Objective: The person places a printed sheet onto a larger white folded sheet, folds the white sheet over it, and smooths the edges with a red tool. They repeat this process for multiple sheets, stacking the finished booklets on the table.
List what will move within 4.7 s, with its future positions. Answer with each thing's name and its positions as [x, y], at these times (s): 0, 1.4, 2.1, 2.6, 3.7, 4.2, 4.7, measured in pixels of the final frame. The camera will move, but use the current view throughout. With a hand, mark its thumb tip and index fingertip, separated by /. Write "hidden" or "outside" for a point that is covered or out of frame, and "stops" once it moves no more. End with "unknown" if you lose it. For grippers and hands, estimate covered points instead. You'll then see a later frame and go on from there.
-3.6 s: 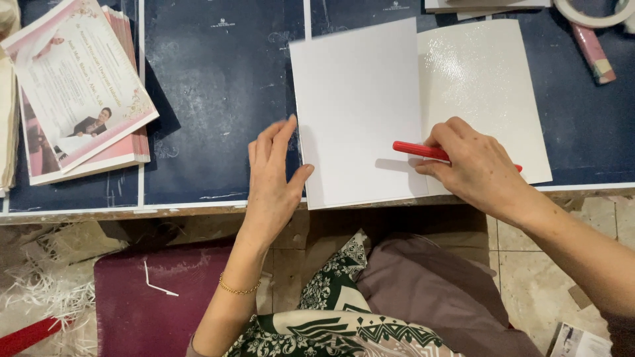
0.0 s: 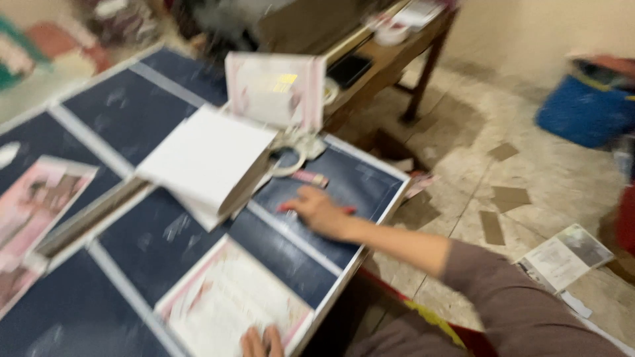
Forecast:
red stick tool: [316, 208] [335, 217] [337, 217] [298, 278] [356, 206] hidden hidden
pink printed folded cover: hidden outside outside [146, 322] [255, 315] [272, 300] [271, 271]
white insert sheet: hidden hidden hidden hidden hidden [242, 152] [263, 169]
right hand: [296, 210]/[280, 210] [317, 214]/[307, 209] [318, 213]/[308, 208] [290, 281]/[279, 273] [343, 212]/[349, 208] [256, 141]/[269, 126] [305, 174]/[304, 155]

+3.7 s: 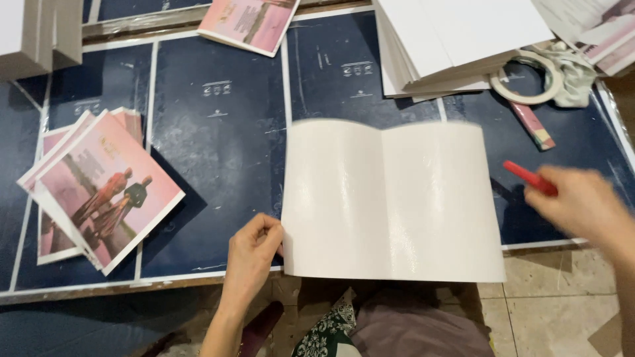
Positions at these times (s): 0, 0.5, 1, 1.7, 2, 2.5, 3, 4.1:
red stick tool: [556, 191] hidden hidden [462, 215] [461, 219] [459, 218] [472, 329] [409, 229]
pink printed folded cover: [387, 201] [405, 202] [414, 176] [419, 176] [419, 176] [419, 176] [417, 204] [383, 176]
white insert sheet: hidden [477, 30] [531, 62] [354, 177] [358, 181] [358, 191] [362, 212] [321, 172]
left hand: [277, 229]/[281, 240] [291, 239]/[301, 230] [386, 257]/[383, 248] [314, 237]/[310, 202] [313, 236]/[312, 204] [331, 254]/[322, 205] [327, 272]/[321, 221] [344, 241]/[322, 184]
right hand: [531, 185]/[543, 187] [509, 26]/[542, 18] [584, 108]/[615, 82] [422, 227]/[426, 204] [418, 235]/[423, 213] [418, 233]/[416, 200] [440, 314]/[430, 304] [379, 233]/[357, 217]

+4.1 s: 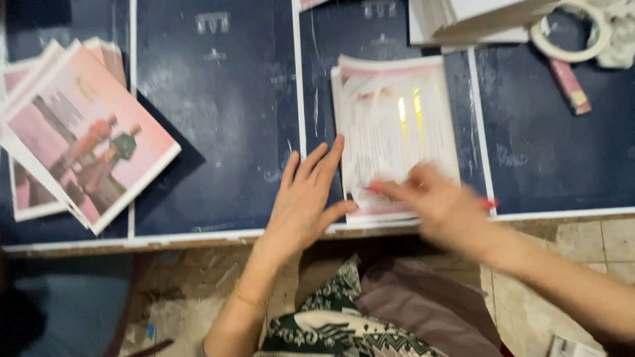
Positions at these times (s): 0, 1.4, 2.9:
red stick tool: [432, 196] [445, 73] hidden
pink printed folded cover: [397, 139] [320, 154] [129, 113]
left hand: [358, 206]/[339, 143] [342, 198]/[321, 143] [104, 131]/[55, 106]
right hand: [397, 199]/[374, 181] [417, 29]/[408, 46] unknown

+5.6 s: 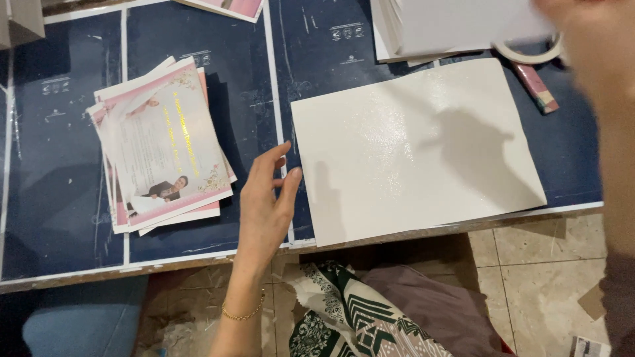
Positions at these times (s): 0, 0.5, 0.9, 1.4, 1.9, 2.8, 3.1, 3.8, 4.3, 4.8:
red stick tool: hidden [463, 179] [457, 180] [458, 182] [487, 288] [460, 193] [455, 193] [428, 154] [339, 170] [332, 52]
pink printed folded cover: [415, 151] [415, 151] [415, 151] [415, 151] [417, 181] [383, 154] [377, 159] [376, 162] [382, 188] [127, 118]
white insert sheet: hidden [357, 143] [353, 155] [354, 162] [357, 189] [319, 147] hidden hidden hidden hidden
left hand: [298, 170]/[288, 143] [311, 199]/[305, 167] [309, 205]/[303, 173] [327, 226]/[318, 177] [324, 247]/[319, 197] [332, 213]/[330, 181] [342, 222]/[315, 159] [340, 224]/[331, 178] [349, 245]/[359, 228] [36, 85]/[5, 58]

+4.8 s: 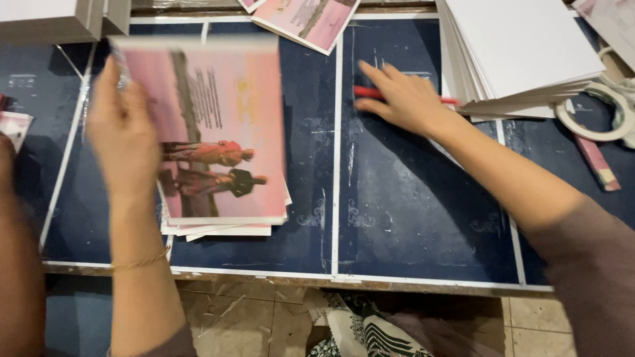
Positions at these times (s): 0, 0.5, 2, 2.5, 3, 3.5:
red stick tool: [405, 97] [424, 143] [534, 279] [624, 261] outside hidden
pink printed folded cover: [208, 129] [215, 145] stops
pink printed folded cover: [306, 20] [353, 75] [485, 278] [472, 245] [483, 219] [503, 208]
left hand: [145, 90]/[126, 62] [335, 166]/[334, 139] [410, 290]/[422, 255] [352, 254]/[346, 236] [389, 280]/[393, 285] [411, 284]/[405, 285]
right hand: [356, 105]/[362, 64] [377, 165]/[372, 131] [497, 310]/[538, 302] [583, 261]/[620, 278] [595, 292]/[611, 312] [553, 56]/[580, 41]

